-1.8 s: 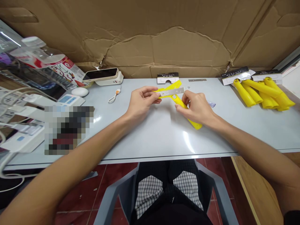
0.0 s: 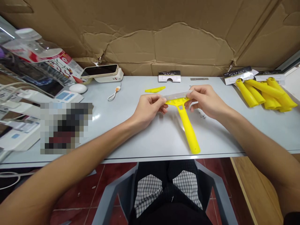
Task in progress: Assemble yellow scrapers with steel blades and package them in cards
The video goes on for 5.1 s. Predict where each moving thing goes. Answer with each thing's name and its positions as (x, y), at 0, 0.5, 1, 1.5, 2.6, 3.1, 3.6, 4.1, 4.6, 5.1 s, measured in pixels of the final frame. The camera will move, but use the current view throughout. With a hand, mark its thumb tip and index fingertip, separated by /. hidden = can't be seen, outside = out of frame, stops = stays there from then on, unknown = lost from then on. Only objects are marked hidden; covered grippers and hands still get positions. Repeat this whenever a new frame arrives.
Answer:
yellow scraper handle: (187, 122) (182, 126) (178, 127) (179, 127) (180, 123) (180, 124) stops
steel blade: (178, 96) (174, 98) (172, 99) (172, 98) (173, 98) (173, 98) (173, 99) stops
yellow clamp plate: (155, 90) (155, 90) (155, 90) (155, 90) (155, 90) (153, 87) (153, 84) (157, 82) (169, 89) (175, 96)
left hand: (169, 100)/(167, 105) (165, 100)/(165, 106) (166, 100)/(164, 105) (167, 99)/(165, 104) (149, 94)/(149, 91) (150, 91)/(150, 89) (153, 80)/(153, 80) (160, 92)/(156, 74) (167, 92)/(159, 91) (167, 96)/(162, 92)
right hand: (183, 96)/(188, 100) (181, 100)/(186, 102) (181, 101)/(181, 101) (182, 98)/(182, 97) (184, 98)/(185, 96) stops

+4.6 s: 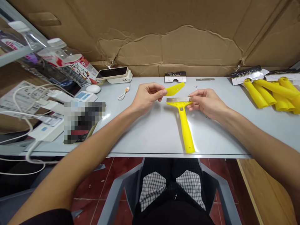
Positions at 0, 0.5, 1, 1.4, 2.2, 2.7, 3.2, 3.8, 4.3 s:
yellow clamp plate: (174, 89) (180, 96) (179, 98) (180, 99) stops
left hand: (172, 92)/(164, 92) (172, 96)/(167, 92) (173, 94)/(167, 96) (173, 96)/(167, 97) (174, 100)/(166, 96) (172, 100)/(161, 93) (172, 101)/(161, 93) (173, 96)/(171, 100) (174, 100)/(171, 104)

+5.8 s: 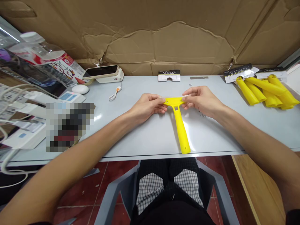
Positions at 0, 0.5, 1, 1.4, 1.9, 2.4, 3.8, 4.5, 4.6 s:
yellow scraper handle: (180, 125) (178, 126) (179, 126) (179, 127) (184, 132) (186, 134) (185, 134) (184, 132) (184, 128)
steel blade: hidden (175, 98) (175, 98) (176, 99) (180, 102) (176, 104) (173, 104) (177, 102) (176, 99)
yellow clamp plate: (174, 101) (175, 102) (175, 103) (176, 103) (180, 107) (177, 110) (178, 109) (179, 107) (177, 104)
small silver screw: hidden hidden hidden hidden (197, 102) (176, 105) (171, 109) (171, 106) (170, 103)
left hand: (168, 100)/(167, 103) (165, 101)/(166, 104) (166, 101)/(167, 105) (166, 101)/(167, 105) (171, 105)/(172, 110) (174, 106)/(172, 111) (176, 107)/(172, 112) (172, 104)/(171, 109) (170, 102)/(171, 107)
right hand: (179, 100)/(183, 97) (208, 102)/(207, 103) (204, 109)/(200, 112) (204, 111)/(200, 114) (201, 105)/(201, 106) (179, 105)/(178, 108) (184, 108)/(173, 111) (181, 101)/(182, 102) (178, 104)/(181, 104)

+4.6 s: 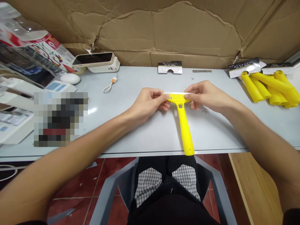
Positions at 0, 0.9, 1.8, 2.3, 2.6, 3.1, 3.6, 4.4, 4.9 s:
yellow scraper handle: (185, 124) (175, 116) (174, 115) (174, 114) (167, 110) (166, 108) (157, 115) (152, 120) (154, 123)
steel blade: (177, 93) (179, 85) (180, 82) (179, 83) (180, 82) (181, 82) (175, 85) (174, 93) (174, 95)
yellow clamp plate: (179, 99) (177, 90) (178, 88) (178, 89) (179, 87) (179, 87) (172, 90) (172, 98) (172, 100)
small silver screw: (171, 97) (171, 88) hidden hidden hidden hidden (169, 88) (166, 96) (166, 97)
left hand: (171, 96)/(172, 101) (179, 107)/(165, 84) (181, 110)/(174, 87) (180, 109)/(177, 88) (179, 105)/(180, 84) (180, 98)/(179, 89) (176, 105)/(172, 102) (169, 113)/(162, 115) (170, 116)/(165, 116)
right hand: (179, 98)/(183, 98) (182, 92)/(182, 85) (181, 90)/(182, 84) (181, 90)/(183, 84) (183, 90)/(185, 84) (183, 90)/(186, 84) (200, 54)/(199, 69) (207, 109)/(206, 109) unknown

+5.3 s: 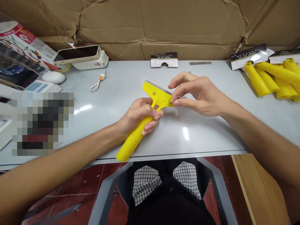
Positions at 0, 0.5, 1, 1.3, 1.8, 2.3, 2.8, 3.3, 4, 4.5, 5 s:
steel blade: (160, 88) (161, 88) (160, 88) (160, 88) (160, 88) (161, 89) (158, 84) (154, 84) (156, 85) stops
yellow clamp plate: (159, 94) (160, 95) (160, 95) (159, 95) (160, 95) (160, 95) (157, 91) (153, 90) (155, 91) stops
small silver screw: (154, 94) (154, 95) (153, 94) (153, 95) (154, 95) (154, 94) (148, 90) (146, 88) (149, 90) stops
small silver screw: (172, 102) (173, 101) (174, 99) (172, 103) (171, 103) (169, 100) (167, 97) (164, 94) (166, 96) stops
clear-handled screwdriver with red collar: (204, 86) (204, 86) (204, 86) (204, 86) (204, 86) (204, 86) (203, 88) (191, 95) (189, 98) (188, 98) (189, 96)
left hand: (163, 115)/(157, 116) (165, 115)/(156, 116) (165, 115)/(155, 117) (164, 115)/(156, 117) (164, 115)/(155, 118) (164, 115)/(155, 118) (161, 110)/(152, 112) (159, 105)/(152, 109) (160, 107)/(153, 110) (160, 107)/(152, 109) (161, 109)/(155, 111)
right hand: (170, 107)/(170, 105) (169, 105)/(173, 104) (170, 104)/(174, 102) (170, 107)/(173, 105) (168, 106)/(171, 106) (163, 106)/(174, 96) (203, 95)/(205, 89) (193, 99)/(189, 97) (191, 103)/(187, 102) (191, 102)/(186, 101) (191, 100)/(186, 100)

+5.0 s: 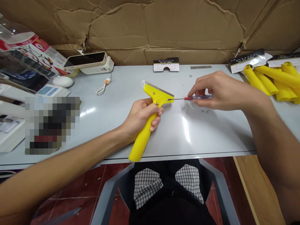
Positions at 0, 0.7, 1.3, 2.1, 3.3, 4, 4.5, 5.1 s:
clear-handled screwdriver with red collar: (191, 98) (187, 91) (188, 92) stops
right hand: (192, 102)/(188, 102) (184, 92)/(183, 92) (187, 97)/(186, 90) (193, 96)/(193, 88) (192, 96)/(191, 90) (190, 92)/(192, 92) (190, 95)/(190, 91) (191, 97)/(189, 91)

